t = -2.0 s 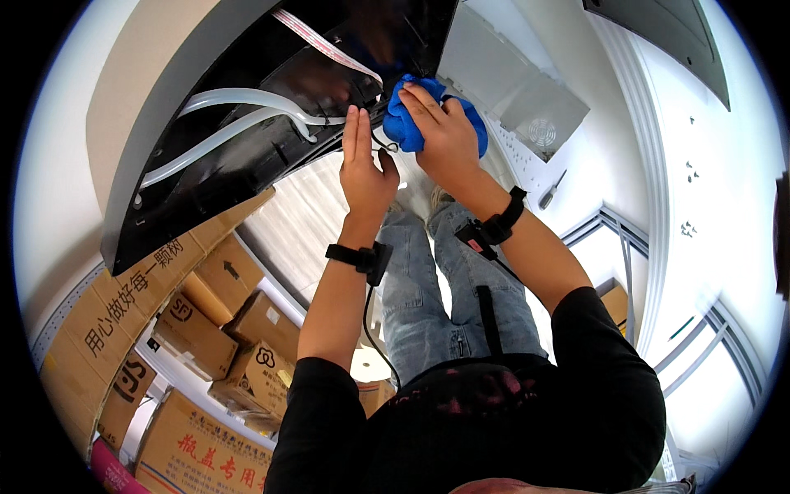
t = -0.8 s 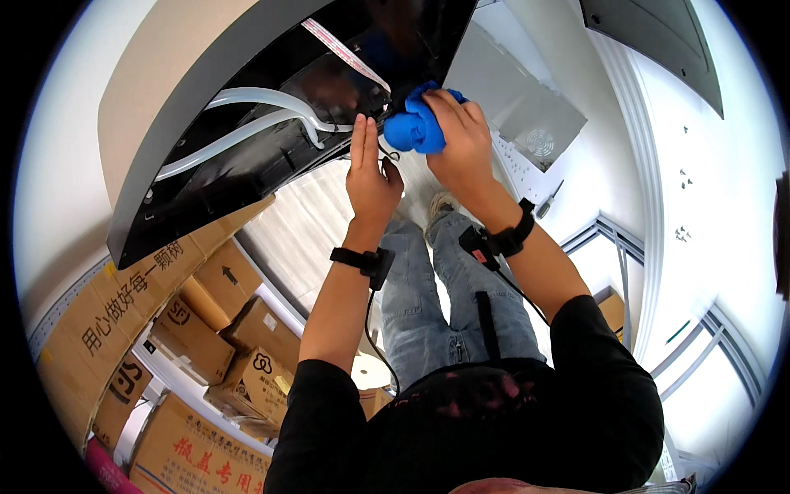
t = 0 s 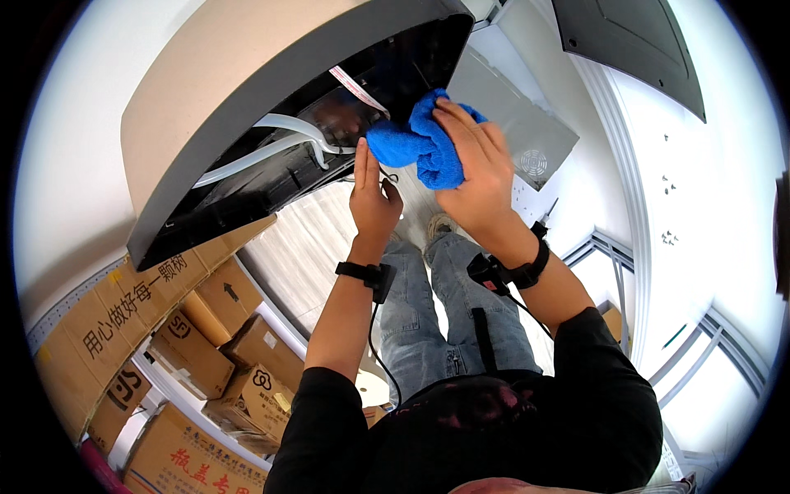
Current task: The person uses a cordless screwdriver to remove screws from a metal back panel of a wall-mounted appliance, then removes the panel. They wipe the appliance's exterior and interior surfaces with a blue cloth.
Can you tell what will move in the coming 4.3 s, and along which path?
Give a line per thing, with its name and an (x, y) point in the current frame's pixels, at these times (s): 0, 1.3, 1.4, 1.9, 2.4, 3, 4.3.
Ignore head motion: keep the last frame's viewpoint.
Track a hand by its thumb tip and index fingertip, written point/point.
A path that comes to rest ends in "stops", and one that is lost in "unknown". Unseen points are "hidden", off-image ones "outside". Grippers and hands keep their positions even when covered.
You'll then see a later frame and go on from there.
blue cloth: (422, 140) (401, 165) (399, 159) (383, 159) (380, 163) (336, 191) (335, 194)
left hand: (383, 184)/(372, 143) (369, 200)/(366, 160) (349, 212)/(341, 177) (329, 222)/(307, 186) (328, 219)/(308, 184) (324, 222)/(294, 192) (329, 215)/(301, 191)
right hand: (445, 159)/(439, 113) (416, 178)/(402, 154) (412, 173)/(396, 150) (398, 168)/(371, 144) (395, 169)/(371, 147) (338, 206)/(312, 183) (345, 206)/(316, 180)

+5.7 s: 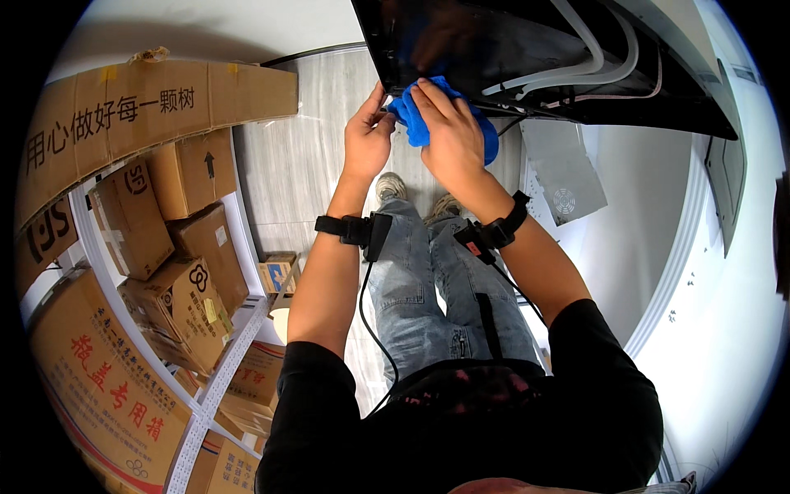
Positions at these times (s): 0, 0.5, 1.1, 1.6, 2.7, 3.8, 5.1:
blue cloth: (432, 116) (434, 118) (421, 119) (438, 120) (455, 114) (430, 108) (428, 109)
left hand: (389, 117)/(383, 86) (383, 115)/(379, 87) (381, 120)/(383, 85) (382, 108)/(380, 88) (391, 86)/(377, 94) (405, 82)/(387, 79) (403, 84)/(387, 72)
right hand: (434, 132)/(419, 90) (425, 134)/(413, 92) (410, 133)/(400, 91) (428, 137)/(415, 94) (465, 136)/(466, 98) (414, 116)/(408, 103) (434, 110)/(426, 97)

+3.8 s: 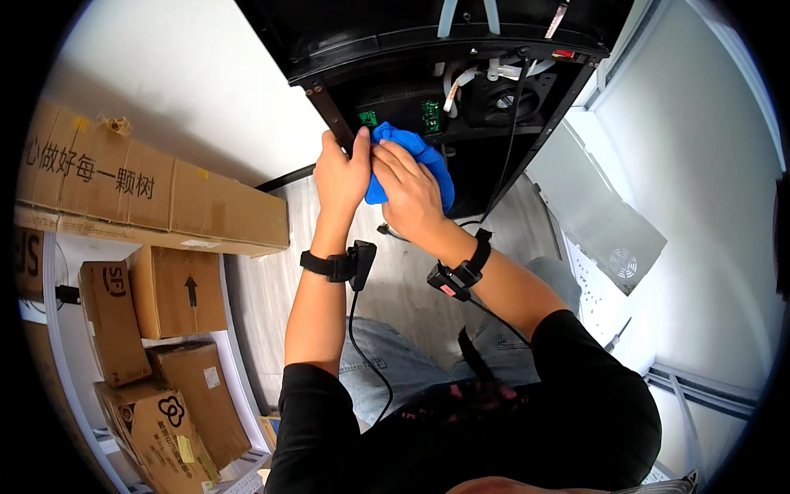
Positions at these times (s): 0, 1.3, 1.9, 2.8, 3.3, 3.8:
blue cloth: (407, 163) (401, 156) (407, 156) (395, 158) (422, 138) (415, 136)
left hand: (365, 133)/(346, 141) (369, 146)/(347, 135) (366, 145)/(346, 134) (383, 141)/(363, 134) (377, 134)/(362, 91) (371, 140)/(364, 90)
right hand: (390, 181)/(375, 160) (411, 159)/(390, 134) (417, 163)/(400, 130) (412, 168)/(397, 139) (437, 140)/(439, 111) (427, 140)/(416, 105)

